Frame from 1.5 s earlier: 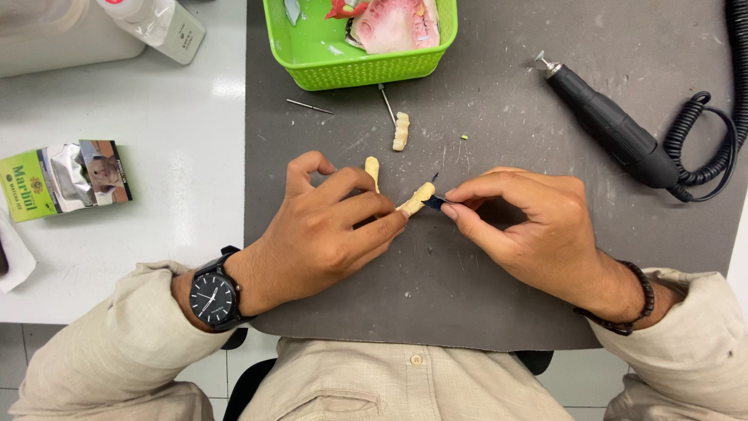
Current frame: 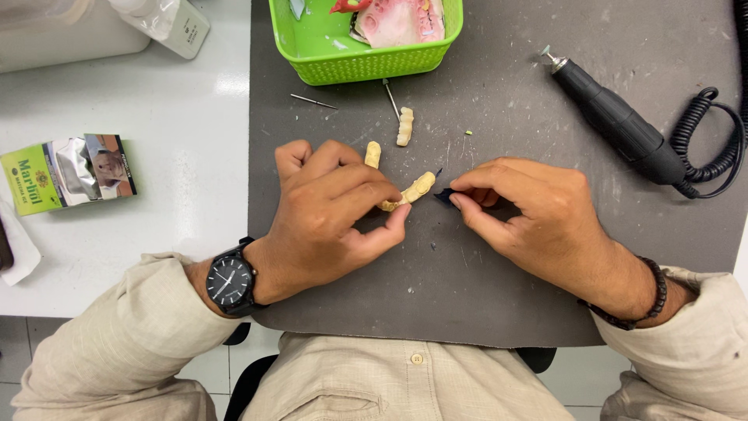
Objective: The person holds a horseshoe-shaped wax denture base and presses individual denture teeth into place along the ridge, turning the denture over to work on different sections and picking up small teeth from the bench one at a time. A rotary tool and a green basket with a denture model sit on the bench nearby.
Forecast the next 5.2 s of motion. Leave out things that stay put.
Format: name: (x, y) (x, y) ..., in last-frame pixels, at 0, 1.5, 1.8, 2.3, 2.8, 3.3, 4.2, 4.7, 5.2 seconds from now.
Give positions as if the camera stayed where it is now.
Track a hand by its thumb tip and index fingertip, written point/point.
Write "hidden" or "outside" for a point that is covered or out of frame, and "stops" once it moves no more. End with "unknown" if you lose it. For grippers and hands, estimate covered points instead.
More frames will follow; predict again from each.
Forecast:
yellow horseshoe-shaped dental arch model: (403, 196) (447, 214) (431, 251) (430, 283) (429, 228) (436, 259) stops
dark blue articulating paper scrap: (445, 195) (468, 174) stops
left hand: (400, 211)/(391, 203) (380, 204)/(379, 195) (413, 276)/(413, 234) (423, 303)/(434, 272) (420, 248)/(396, 168) (439, 302)/(440, 222) (436, 294)/(443, 226) stops
right hand: (456, 199)/(460, 183) (502, 234)/(496, 198) (475, 267)/(466, 235) (471, 302)/(462, 267) (470, 274)/(477, 236) (472, 275)/(477, 255) (467, 283)/(475, 251) stops

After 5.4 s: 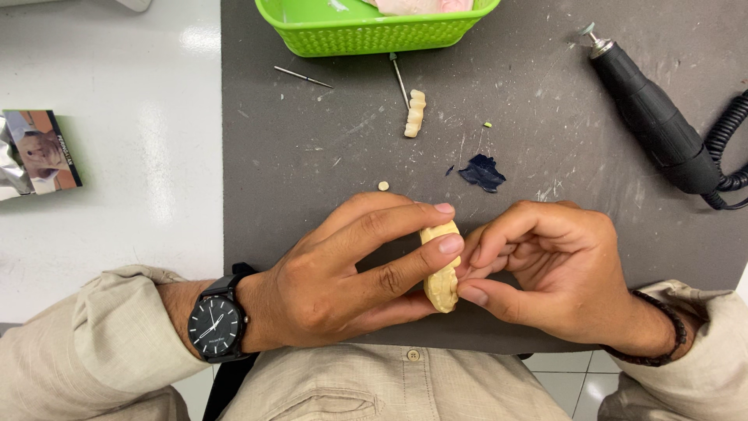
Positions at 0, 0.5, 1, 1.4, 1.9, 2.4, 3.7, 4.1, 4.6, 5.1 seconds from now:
yellow horseshoe-shaped dental arch model: (441, 270) (441, 273) (436, 272) (431, 290) (429, 301) (407, 280) (439, 334) (441, 312) (408, 261) (442, 272)
left hand: (436, 315)/(458, 242) (438, 314)/(459, 248) (441, 311)/(449, 237) (423, 291)/(412, 260) (426, 307)/(411, 276) (425, 287)/(405, 282) (435, 335)/(468, 301) (421, 316)/(456, 270) (439, 313)/(455, 280) (417, 297)/(436, 266)
right hand: (475, 292)/(480, 262) (473, 291)/(479, 265) (470, 290)/(474, 261) (466, 310)/(472, 270) (449, 332)/(455, 294) (458, 305)/(468, 273) (480, 327)/(476, 295) (484, 316)/(480, 288) (460, 290)/(475, 258) (472, 296)/(476, 258)

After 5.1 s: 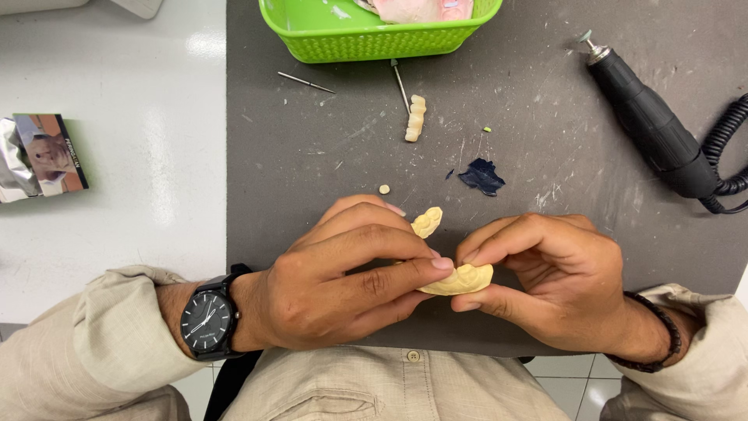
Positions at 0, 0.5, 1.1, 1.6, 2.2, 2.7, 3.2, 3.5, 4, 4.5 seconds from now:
yellow horseshoe-shaped dental arch model: (442, 274) (438, 273) (433, 269) (431, 266) (426, 270) (442, 202) (431, 189) (422, 210) (419, 221) (420, 219)
left hand: (417, 298)/(435, 268) (429, 297)/(444, 263) (431, 302)/(441, 269) (437, 296)/(451, 258) (427, 298)/(439, 264) (389, 218)/(400, 187) (368, 202)/(382, 182) (408, 239)/(412, 210) (409, 251)/(412, 232) (402, 253)/(413, 234)
right hand: (471, 298)/(475, 260) (466, 296)/(469, 259) (461, 297)/(461, 259) (464, 292)/(464, 255) (474, 290)/(467, 256) (483, 234)/(494, 207) (472, 223)/(481, 196) (459, 242)/(465, 216) (442, 241)/(448, 221) (443, 242)/(446, 218)

